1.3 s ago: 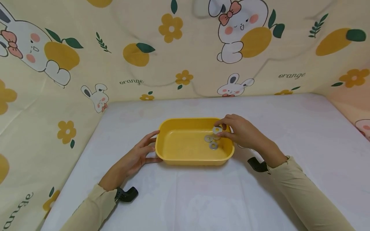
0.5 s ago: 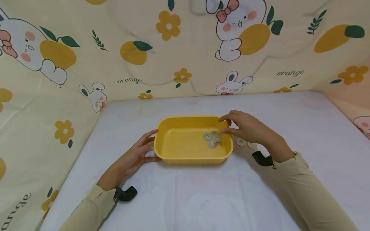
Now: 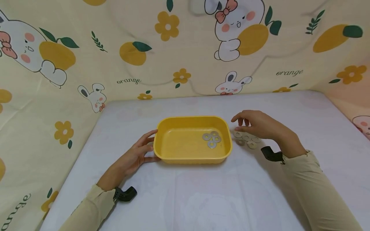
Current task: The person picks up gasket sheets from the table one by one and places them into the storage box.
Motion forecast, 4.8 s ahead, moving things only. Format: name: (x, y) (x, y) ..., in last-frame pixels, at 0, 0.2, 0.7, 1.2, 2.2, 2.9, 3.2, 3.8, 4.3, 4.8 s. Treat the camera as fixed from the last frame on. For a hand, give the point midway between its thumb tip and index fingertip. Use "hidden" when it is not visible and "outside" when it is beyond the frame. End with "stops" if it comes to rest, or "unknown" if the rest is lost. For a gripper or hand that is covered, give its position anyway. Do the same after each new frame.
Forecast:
silver metal washer: (238, 134) (238, 134) (238, 134) (237, 131) (239, 128) (238, 129) (237, 127) (238, 123) (239, 119) (238, 117)
right hand: (237, 127) (240, 129) (239, 133) (239, 134) (240, 130) (240, 131) (240, 128) (240, 124) (241, 120) (240, 118)

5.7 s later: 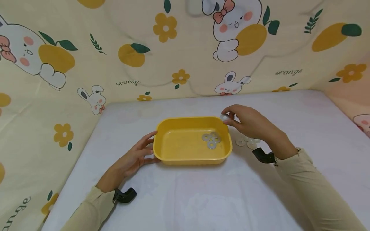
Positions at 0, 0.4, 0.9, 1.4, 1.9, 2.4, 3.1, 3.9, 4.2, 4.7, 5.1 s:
silver metal washer: (224, 118) (214, 121) (204, 122) (200, 126) (199, 137) stops
right hand: (227, 119) (216, 122) (206, 124) (202, 127) (204, 126) (227, 122) (257, 136) (259, 139) (260, 137) (256, 135) (256, 136)

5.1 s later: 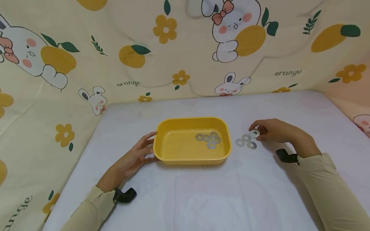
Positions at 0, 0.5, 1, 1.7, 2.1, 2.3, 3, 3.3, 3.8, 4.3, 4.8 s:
silver metal washer: (254, 133) (254, 134) (254, 134) (253, 132) (253, 128) (252, 128) (252, 127) (252, 126) (251, 122) (249, 119) (249, 117)
right hand: (256, 136) (255, 136) (256, 136) (254, 135) (254, 130) (254, 130) (254, 129) (255, 128) (253, 125) (251, 122) (251, 120)

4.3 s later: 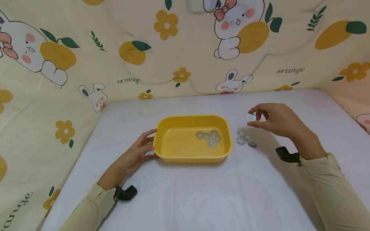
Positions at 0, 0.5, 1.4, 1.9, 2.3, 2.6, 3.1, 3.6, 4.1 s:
silver metal washer: (251, 117) (250, 115) (241, 113) (228, 115) (218, 117) (211, 114) (199, 117) (190, 119) (189, 133)
right hand: (253, 120) (252, 118) (243, 116) (230, 119) (222, 119) (213, 116) (202, 120) (193, 121) (192, 123)

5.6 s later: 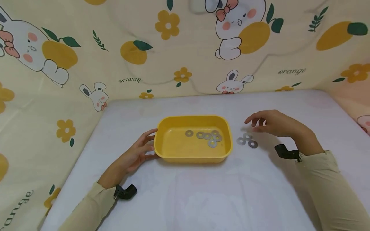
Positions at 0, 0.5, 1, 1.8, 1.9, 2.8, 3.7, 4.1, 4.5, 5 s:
silver metal washer: (247, 137) (247, 137) (250, 136) (246, 131) (246, 131) (245, 128) (243, 122) (243, 121) (241, 120) (234, 118)
right hand: (254, 127) (251, 137) (253, 136) (247, 134) (247, 133) (246, 130) (245, 124) (244, 123) (243, 123) (235, 121)

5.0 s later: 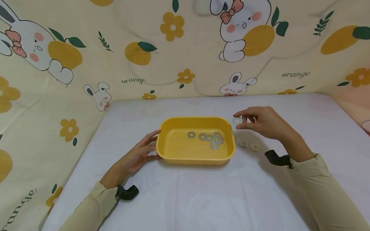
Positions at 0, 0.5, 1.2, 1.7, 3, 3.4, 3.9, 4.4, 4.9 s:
silver metal washer: (237, 121) (222, 123) (213, 131) (209, 134) (206, 145) stops
silver metal washer: (243, 144) (243, 144) (243, 144) (243, 144) (243, 144) (243, 144) (243, 141) (240, 133) (241, 134)
right hand: (238, 123) (225, 126) (216, 134) (210, 136) (240, 129) (245, 143) (245, 142) (241, 136) (242, 136)

